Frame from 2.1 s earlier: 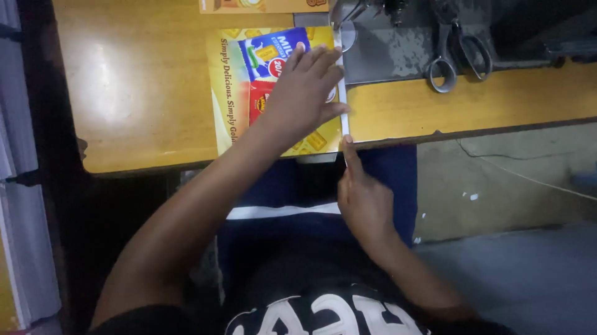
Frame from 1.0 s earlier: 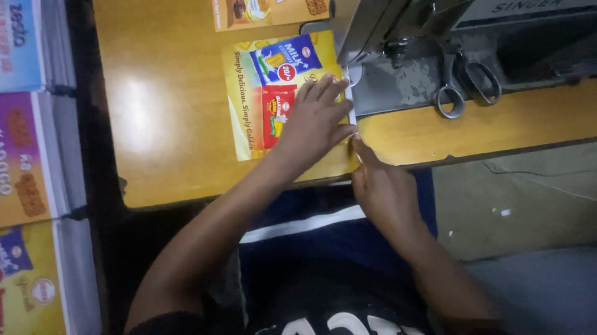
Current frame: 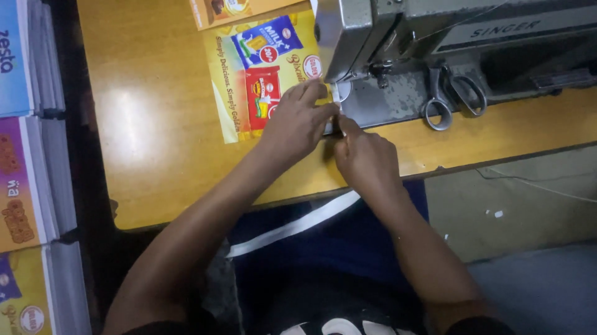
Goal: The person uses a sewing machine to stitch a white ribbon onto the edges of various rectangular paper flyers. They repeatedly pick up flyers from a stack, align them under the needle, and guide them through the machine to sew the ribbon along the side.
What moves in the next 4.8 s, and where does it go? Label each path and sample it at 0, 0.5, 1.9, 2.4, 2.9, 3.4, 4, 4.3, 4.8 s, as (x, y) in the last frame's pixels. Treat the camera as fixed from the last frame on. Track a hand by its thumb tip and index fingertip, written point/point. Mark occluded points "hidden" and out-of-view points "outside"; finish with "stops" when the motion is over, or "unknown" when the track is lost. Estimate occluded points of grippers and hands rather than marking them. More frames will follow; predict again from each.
yellow biscuit flyer: (269, 74) (266, 84) (272, 83) (272, 83) (271, 45) (267, 56) stops
red soy sauce flyer: hidden outside outside outside outside outside outside outside (90, 267)
white ribbon: (337, 100) (345, 140) (346, 161) (346, 149) (345, 136) (334, 138) (343, 174) (340, 169) (340, 163)
left hand: (328, 118)/(337, 111) (342, 125)/(340, 121) (357, 171)/(347, 141) (359, 157)/(345, 130) (358, 141)/(342, 112) (303, 194)/(293, 166) outside outside (58, 295)/(37, 291)
right hand: (342, 141)/(339, 124) (358, 169)/(349, 145) (358, 226)/(350, 192) (354, 215)/(349, 178) (352, 199)/(349, 164) (350, 199)/(345, 169) (353, 206)/(351, 182) (354, 204)/(350, 178) (350, 212)/(348, 179)

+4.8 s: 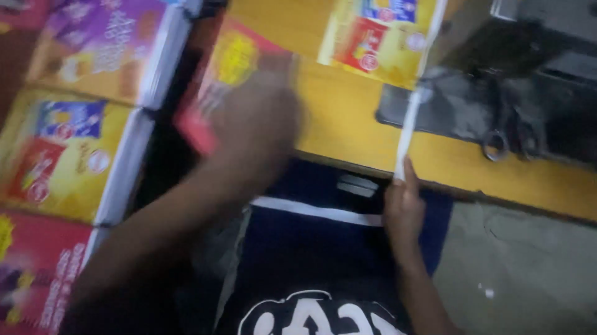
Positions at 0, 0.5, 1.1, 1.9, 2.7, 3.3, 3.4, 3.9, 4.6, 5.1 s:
red soy sauce flyer: (233, 93) (372, 109) (368, 118) (368, 114) (359, 107) (360, 102) (360, 101) (365, 109) (364, 105) (374, 93)
white ribbon: (406, 138) (413, 154) (418, 137) (415, 134) (407, 124) (408, 118) (409, 118) (403, 163) (404, 153) (415, 135)
left hand: (175, 118)/(168, 104) (406, 112)/(423, 81) (396, 135)/(403, 113) (403, 129)/(421, 120) (409, 139)/(413, 113) (409, 133)/(412, 108) (410, 132)/(413, 107) (412, 138)/(415, 118) (404, 166)/(410, 138) (415, 151)/(418, 122)
right hand: (396, 182)/(404, 156) (410, 178)/(415, 152) (413, 158)/(416, 140) (404, 167)/(410, 145) (396, 167)/(400, 145) (397, 155)/(400, 137) (400, 154)/(403, 135) (398, 192)/(406, 172) (393, 199)/(400, 173) (404, 184)/(406, 163)

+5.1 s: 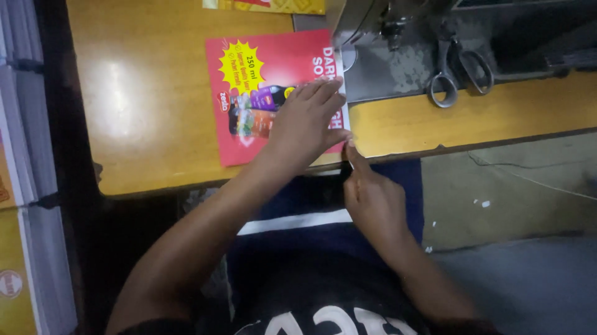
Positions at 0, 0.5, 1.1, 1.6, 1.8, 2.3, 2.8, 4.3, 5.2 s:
red soy sauce flyer: (276, 96) (273, 64) (273, 10) (275, 18) (275, 34) (256, 80) stops
white ribbon: (346, 117) (344, 94) (344, 62) (344, 81) (346, 106) (345, 124) (340, 131) (340, 124) (339, 106)
left hand: (352, 136)/(344, 101) (342, 122)/(345, 114) (334, 70)/(339, 65) (327, 89)/(350, 76) (332, 81)/(346, 79) (350, 103)/(341, 86) (354, 148)/(342, 118) (352, 156)/(342, 127) (347, 120)/(338, 92)
right hand: (351, 178)/(348, 150) (349, 150)/(348, 122) (345, 100)/(345, 75) (348, 95)/(346, 93) (358, 133)/(349, 107) (351, 182)/(352, 147) (350, 189)/(342, 159) (351, 198)/(344, 163) (344, 161)/(341, 135)

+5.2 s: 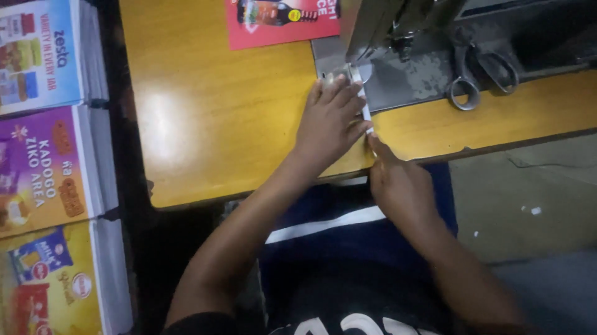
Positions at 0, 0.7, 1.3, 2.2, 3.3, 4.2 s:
white ribbon: (367, 114) (359, 101) (367, 112) (363, 135) (361, 136) (361, 115)
left hand: (375, 126)/(365, 101) (353, 118)/(361, 111) (350, 101)/(361, 89) (367, 117)/(360, 93) (376, 161)/(363, 141) (366, 125)/(358, 110)
right hand: (375, 164)/(370, 140) (368, 135)/(364, 121) (370, 113)/(365, 93) (370, 188)/(368, 153) (378, 198)/(369, 177) (374, 164)/(367, 135)

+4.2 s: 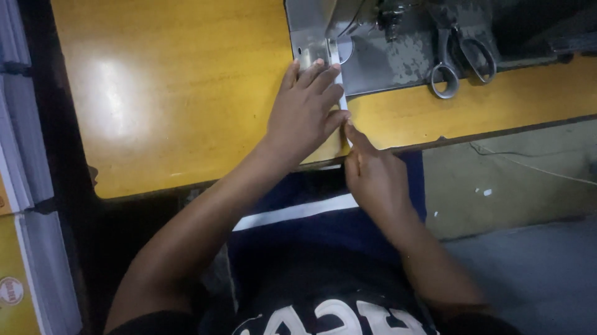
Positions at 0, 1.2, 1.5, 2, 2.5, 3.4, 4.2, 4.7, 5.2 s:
white ribbon: (343, 100) (336, 65) (337, 61) (347, 87) (350, 88) (352, 84) (345, 80) (347, 90) (347, 90)
metal scissors: (455, 56) (455, 56) (455, 56) (455, 56) (475, 57) hidden hidden (440, 37) (473, 45)
left hand: (348, 112)/(340, 94) (322, 71)/(331, 64) (323, 41)/(321, 43) outside outside outside outside outside (308, 18)/(297, 25)
right hand: (354, 154)/(349, 123) (345, 98)/(338, 72) (343, 96)/(336, 70) (437, 73)/(441, 44) (442, 82)/(456, 79) unknown

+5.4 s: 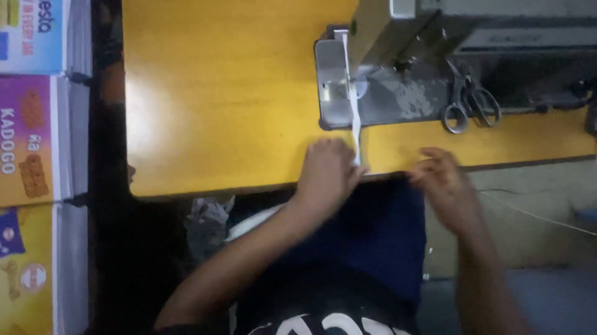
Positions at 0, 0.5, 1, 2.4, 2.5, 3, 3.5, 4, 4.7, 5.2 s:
white ribbon: (356, 135) (363, 150) (359, 144) (354, 136) (354, 135) (356, 130) (358, 120) (362, 125) (367, 137) (371, 144)
left hand: (362, 172)/(347, 167) (373, 235)/(361, 228) (347, 125)/(360, 116) (371, 175)/(361, 150) (370, 169)/(361, 143) (372, 149)/(361, 127) (369, 127)/(360, 108) (357, 140)/(363, 125) outside outside
right hand: (419, 177)/(427, 152) (370, 184)/(376, 157) (366, 189)/(371, 162) (366, 212)/(362, 186) (366, 208)/(362, 179) (367, 188)/(363, 162) (365, 163)/(360, 141) (363, 194)/(362, 163) unknown

